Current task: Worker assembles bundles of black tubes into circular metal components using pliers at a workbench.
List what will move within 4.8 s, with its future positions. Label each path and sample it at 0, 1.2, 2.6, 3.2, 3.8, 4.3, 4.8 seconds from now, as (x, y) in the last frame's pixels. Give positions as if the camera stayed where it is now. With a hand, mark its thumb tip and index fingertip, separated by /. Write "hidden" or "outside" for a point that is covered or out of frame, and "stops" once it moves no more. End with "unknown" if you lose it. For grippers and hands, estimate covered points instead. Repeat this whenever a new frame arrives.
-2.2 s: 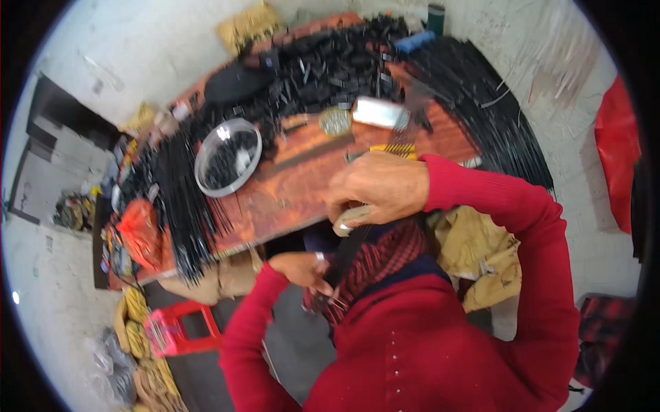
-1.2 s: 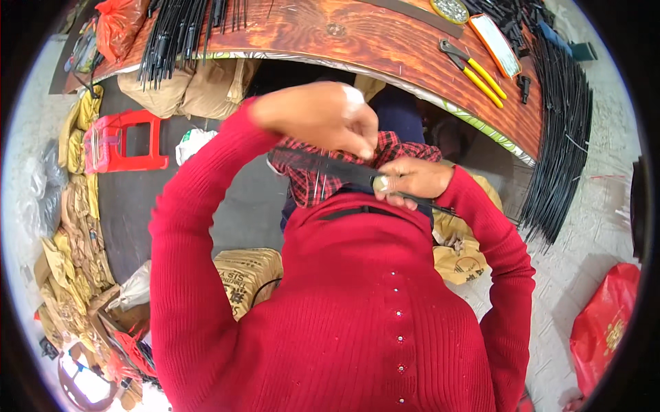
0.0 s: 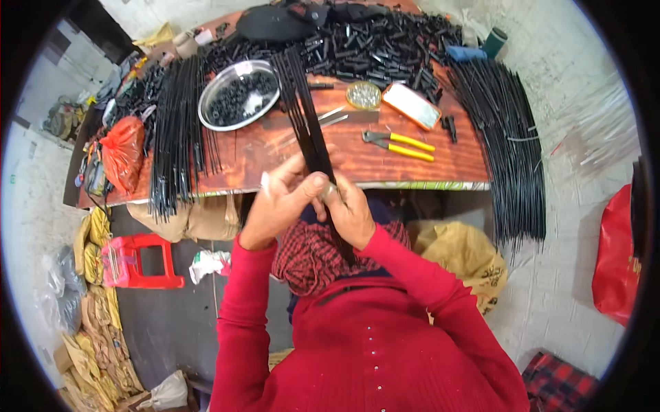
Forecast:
bundle of thin black ribs threaded on wires: (318, 160) (353, 146) (373, 291) (370, 287) (371, 287) (369, 285) (375, 285)
left hand: (322, 176)/(329, 153) (339, 106)/(374, 120) (346, 175)/(350, 164) (338, 166)/(342, 164) (338, 169)/(340, 166) (336, 169)/(337, 166) (207, 174)/(204, 153)
right hand: (324, 183)/(314, 184) (345, 88)/(335, 94) (366, 207)/(355, 212) (363, 198)/(346, 205) (361, 192)/(345, 186) (356, 190)/(340, 186) (359, 197)/(353, 198)

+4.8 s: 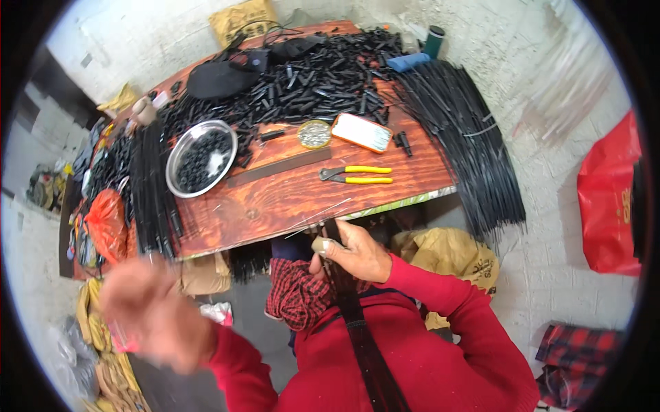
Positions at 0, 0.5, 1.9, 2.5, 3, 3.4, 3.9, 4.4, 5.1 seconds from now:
bundle of thin black ribs threaded on wires: (353, 317) (354, 327) (346, 317) (342, 298) (340, 291) (342, 293) (345, 297) (345, 300) (345, 305)
short black plastic notched cap: hidden hidden hidden hidden hidden hidden hidden (277, 195) (283, 206)
left hand: (178, 256)/(171, 238) (218, 270)/(222, 256) (131, 253)/(108, 234) (222, 147)/(220, 144) (229, 140)/(231, 131) (247, 152)/(248, 147) (263, 160)/(260, 153) (276, 194)/(281, 185) (281, 205)/(289, 203)
right hand: (319, 243)/(315, 243) (317, 252)/(311, 246) (314, 242)/(312, 241) (314, 221)/(313, 226) (313, 213)/(312, 220) (315, 215)/(313, 220) (314, 217)/(312, 223) (312, 219)/(308, 223) (311, 224)/(303, 225)

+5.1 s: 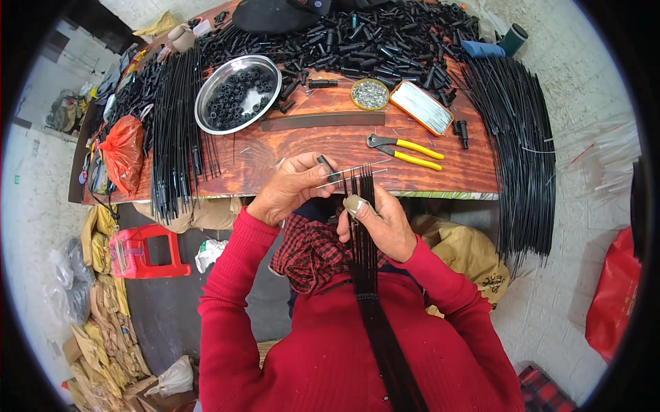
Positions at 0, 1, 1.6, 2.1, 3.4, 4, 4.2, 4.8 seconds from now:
left hand: (326, 167)/(334, 165) (325, 169)/(338, 163) (325, 170)/(339, 163) (325, 171)/(338, 163) (312, 188)/(327, 169) (324, 192)/(324, 167) (324, 190)/(324, 167) (319, 190)/(320, 167)
right hand: (356, 199)/(344, 194) (357, 196)/(344, 192) (353, 199)/(341, 193) (351, 199)/(340, 196) (342, 202)/(335, 197) (345, 203)/(337, 198) (348, 203)/(338, 196) (342, 197)/(324, 203)

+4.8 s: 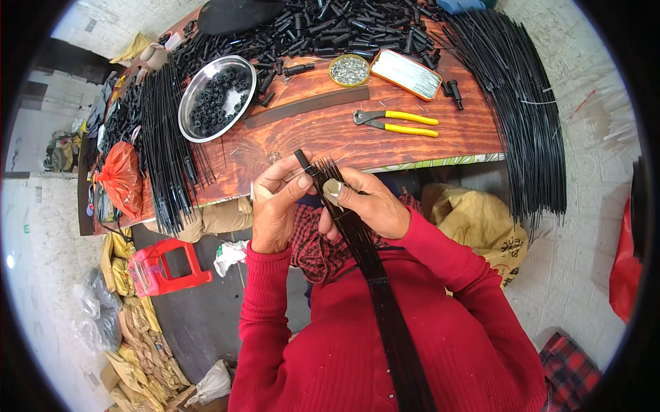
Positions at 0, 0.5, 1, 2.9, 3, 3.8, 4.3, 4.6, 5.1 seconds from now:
bundle of thin black ribs threaded on wires: (377, 279) (375, 280) (375, 279) (356, 285) (356, 285) (368, 264) (373, 265) (364, 278) (360, 298)
short black plastic notched cap: (305, 163) (303, 166) (302, 165) (316, 165) (316, 165) (332, 148) (335, 146) (322, 156) (311, 180)
black plastic runner tube: (298, 69) (298, 69) (298, 69) (298, 69) (298, 69) (298, 69) (303, 76) (292, 125) (281, 150)
left hand: (307, 179)/(306, 155) (304, 180)/(304, 158) (301, 179)/(302, 158) (313, 182)/(316, 176) (313, 182)/(315, 176) (297, 80)/(301, 65) (305, 79)/(304, 68) (284, 131)/(302, 113) (277, 160)/(290, 133)
right hand: (331, 183)/(316, 192) (330, 185)/(320, 193) (328, 184)/(317, 192) (334, 181)/(319, 179) (333, 180)/(319, 179) (345, 164)/(330, 163) (349, 163)/(333, 164) (338, 171)/(326, 178) (326, 199)/(311, 191)

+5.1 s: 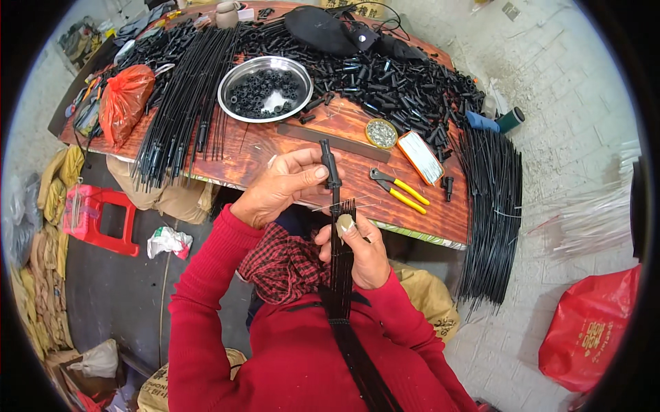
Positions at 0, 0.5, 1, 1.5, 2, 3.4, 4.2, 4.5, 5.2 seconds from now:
bundle of thin black ribs threaded on wires: (339, 317) (347, 312) (349, 311) (348, 311) (350, 311) (355, 310) stops
black plastic runner tube: (330, 164) (332, 170) (327, 171) (335, 175) (332, 176) (330, 179) (327, 182) (331, 180) (332, 179)
left hand: (325, 170)/(338, 156) (337, 181)/(346, 158) (330, 176)/(336, 156) (335, 184)/(343, 161) (332, 188)/(344, 162) (330, 211)/(328, 161) (333, 217)/(329, 163) (334, 219)/(332, 164) (333, 214)/(335, 163)

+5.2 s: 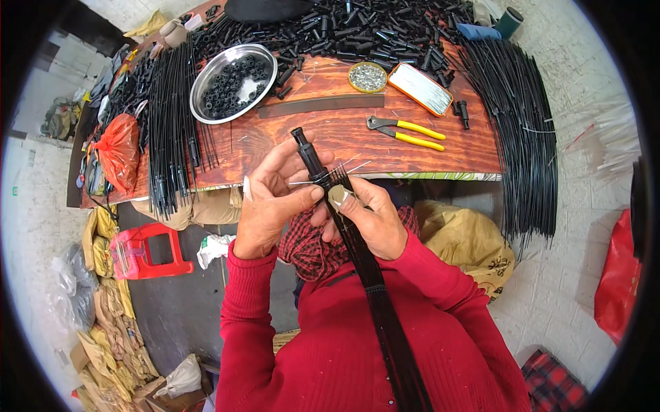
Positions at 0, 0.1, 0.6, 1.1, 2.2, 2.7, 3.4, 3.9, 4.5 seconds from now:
bundle of thin black ribs threaded on wires: (375, 287) (375, 288) (376, 287) (380, 286) (385, 287) (371, 270) (296, 177) (274, 158) (272, 166)
short black plastic notched cap: (323, 180) (321, 181) (319, 186) (316, 186) (317, 190) (354, 146) (297, 110) (273, 118) (275, 130)
black plastic runner tube: (307, 153) (305, 154) (302, 159) (294, 163) (296, 165) (349, 121) (286, 84) (256, 95) (259, 111)
left hand: (320, 190)/(309, 134) (320, 190)/(309, 134) (316, 200)/(310, 142) (311, 199)/(305, 148) (303, 200)/(308, 151) (317, 234)/(315, 161) (284, 150)/(280, 139) (267, 127)/(260, 115) (272, 136)/(267, 115)
right hand: (340, 189)/(319, 193) (338, 189)/(317, 192) (337, 193)/(317, 200) (333, 194)/(314, 200) (327, 194)/(311, 204) (364, 160)/(351, 155) (300, 123)/(291, 117) (283, 141)/(282, 110) (284, 155)/(282, 114)

